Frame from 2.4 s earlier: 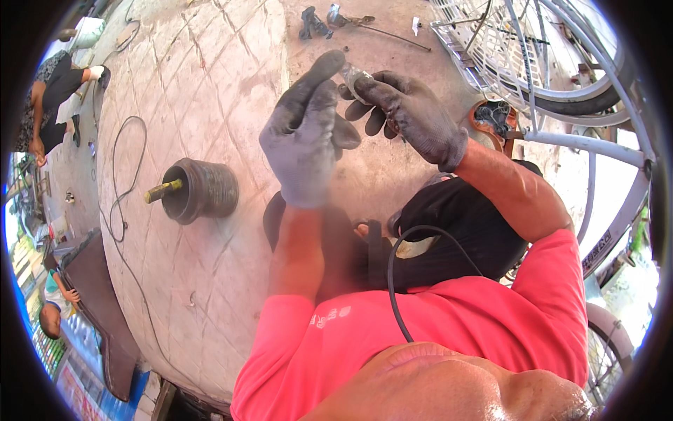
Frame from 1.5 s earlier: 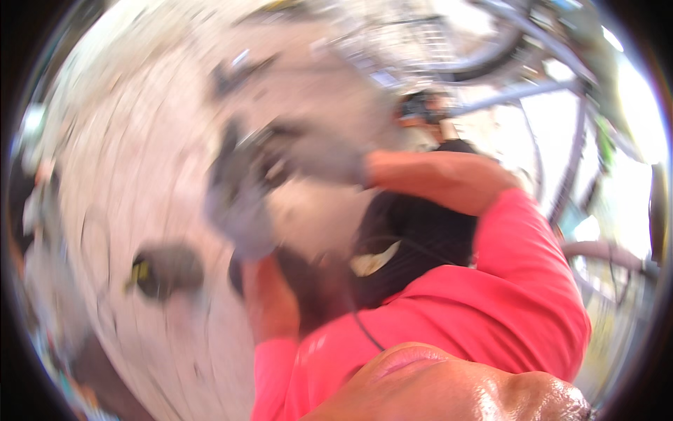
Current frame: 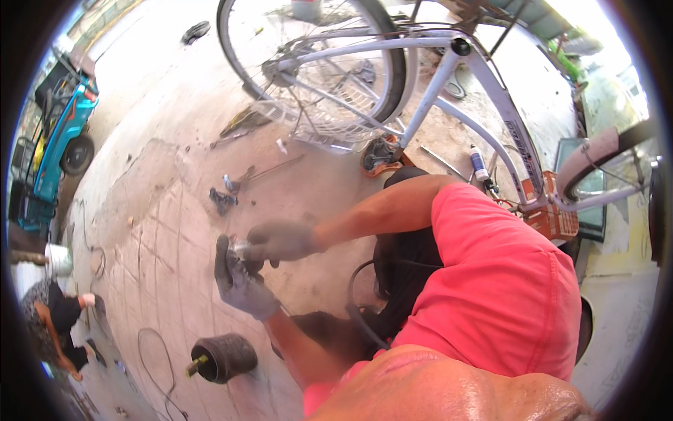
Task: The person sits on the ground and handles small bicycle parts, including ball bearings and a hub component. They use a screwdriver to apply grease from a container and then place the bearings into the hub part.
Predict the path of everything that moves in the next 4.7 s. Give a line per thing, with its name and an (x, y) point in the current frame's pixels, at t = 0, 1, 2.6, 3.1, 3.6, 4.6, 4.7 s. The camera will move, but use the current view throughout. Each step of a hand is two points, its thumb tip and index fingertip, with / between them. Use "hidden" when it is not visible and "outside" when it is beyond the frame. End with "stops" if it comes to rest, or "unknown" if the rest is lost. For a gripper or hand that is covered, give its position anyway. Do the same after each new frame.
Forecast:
small clear plastic bag of ball bearings: (242, 252) (249, 229) (271, 226) (274, 229) (285, 244) (302, 263) (301, 265)
left hand: (229, 253)/(224, 240) (239, 254)/(241, 233) (261, 231)/(265, 229) (242, 243)/(250, 241) (264, 267)/(272, 267) (290, 269)/(299, 267) (290, 270)/(299, 269)
right hand: (244, 255)/(257, 257) (255, 224)/(258, 237) (271, 227)/(271, 233) (275, 224)/(271, 241) (290, 252)/(283, 249) (309, 263)/(295, 259) (308, 263)/(294, 258)

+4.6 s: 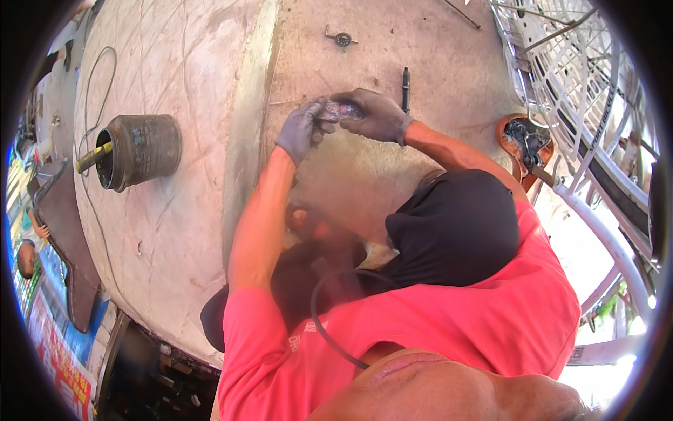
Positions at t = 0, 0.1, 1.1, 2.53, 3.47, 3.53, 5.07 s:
small clear plastic bag of ball bearings: (336, 111) (334, 110) (337, 108) (338, 108) (348, 106) (348, 106) (369, 118)
round black metal bearing cup: (343, 40) (343, 40) hidden outside hidden hidden hidden
thin metal bearing retainer ring: hidden hidden hidden hidden (355, 72) (354, 73) (387, 96)
left hand: (318, 101)/(329, 109) (315, 102)/(327, 110) (312, 96)/(325, 111) (312, 96)/(327, 112) (309, 97)/(334, 109) (312, 97)/(337, 108) (359, 113)/(381, 117)
right hand: (344, 122)/(335, 98) (343, 121)/(335, 96) (347, 41)/(349, 34) outside (348, 75)/(348, 75) (352, 84)/(352, 83) (389, 116)/(374, 99)

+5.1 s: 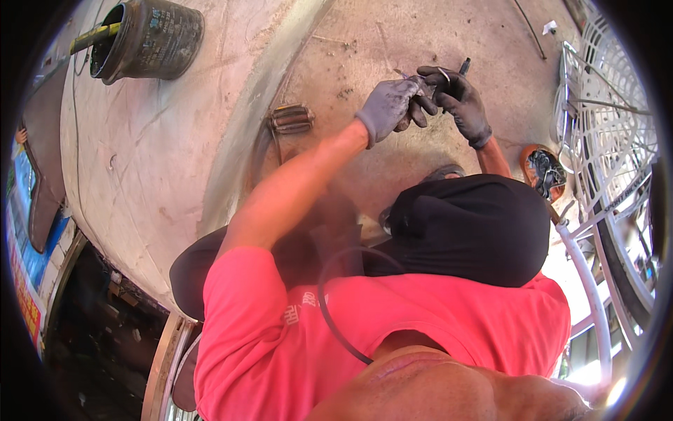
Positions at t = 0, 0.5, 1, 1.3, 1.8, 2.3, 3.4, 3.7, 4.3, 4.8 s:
small clear plastic bag of ball bearings: (419, 88) (411, 87) (431, 65) (448, 67) (454, 64) (451, 76) (436, 93) (428, 95) (424, 97) (418, 103)
thin metal bearing retainer ring: (443, 76) (422, 73) hidden hidden hidden hidden hidden hidden hidden hidden
left hand: (411, 80)/(430, 94) (412, 64)/(432, 82) (384, 36)/(403, 47) (432, 53)/(430, 52) (426, 54)/(441, 57) (429, 46)/(446, 56) (335, 61)/(365, 48) (340, 54)/(368, 46) (355, 52)/(374, 44) (372, 52)/(382, 47)
right hand: (437, 96)/(428, 74) (415, 83)/(415, 71) (441, 70)/(436, 62) (457, 67)/(449, 62) (459, 66)/(448, 61) (438, 81)/(431, 65) (436, 107)/(414, 74) (422, 110)/(408, 74) (418, 115)/(404, 77) (415, 121)/(398, 79)

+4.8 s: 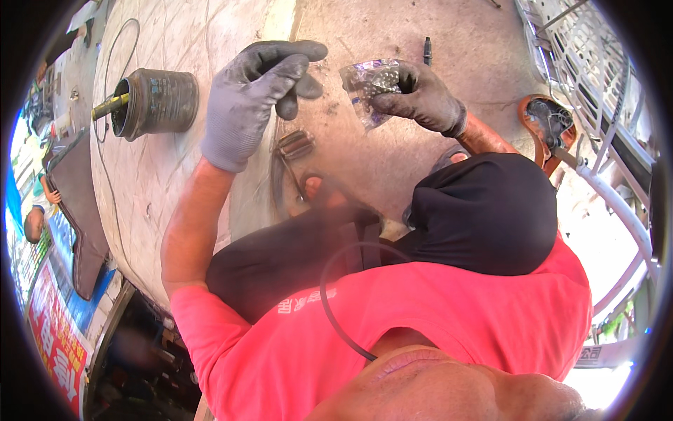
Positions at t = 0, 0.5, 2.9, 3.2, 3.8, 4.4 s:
small clear plastic bag of ball bearings: (372, 88) (377, 92) (371, 83) (373, 99) (387, 105) (402, 103)
left hand: (297, 60)/(311, 54) (349, 92)/(360, 66) (338, 85)/(340, 79) (337, 90)/(338, 93) outside outside
right hand: (374, 104)/(349, 76) (372, 109)/(349, 87) (365, 112)/(347, 98) (369, 117)/(351, 104) (387, 121)/(378, 110) (398, 120)/(388, 108)

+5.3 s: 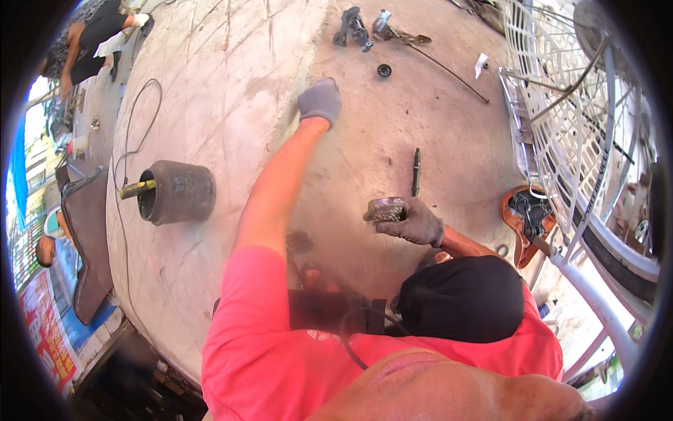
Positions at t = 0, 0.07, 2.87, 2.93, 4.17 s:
small clear plastic bag of ball bearings: (386, 209) (384, 208) (333, 236) stops
left hand: (332, 86)/(329, 89) (332, 87)/(328, 90) (289, 212)/(305, 201) (294, 215)/(310, 207) (295, 222)/(316, 210)
right hand: (377, 230)/(368, 215) (378, 228)/(369, 214) (331, 254)/(316, 234) (329, 254)/(315, 233) (328, 248)/(314, 230)

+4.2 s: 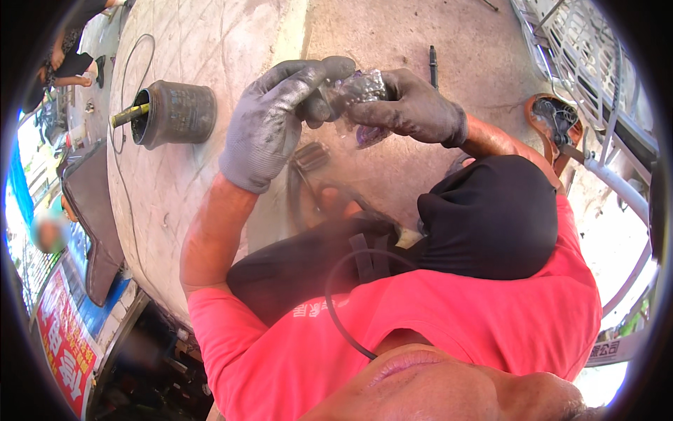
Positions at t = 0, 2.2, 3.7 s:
small clear plastic bag of ball bearings: (360, 97) (360, 97) (380, 74)
left hand: (309, 77)/(334, 68) (315, 84)/(333, 71) (367, 63)/(373, 60)
right hand: (351, 110)/(332, 103) (349, 114)/(333, 108) (382, 76)/(382, 73)

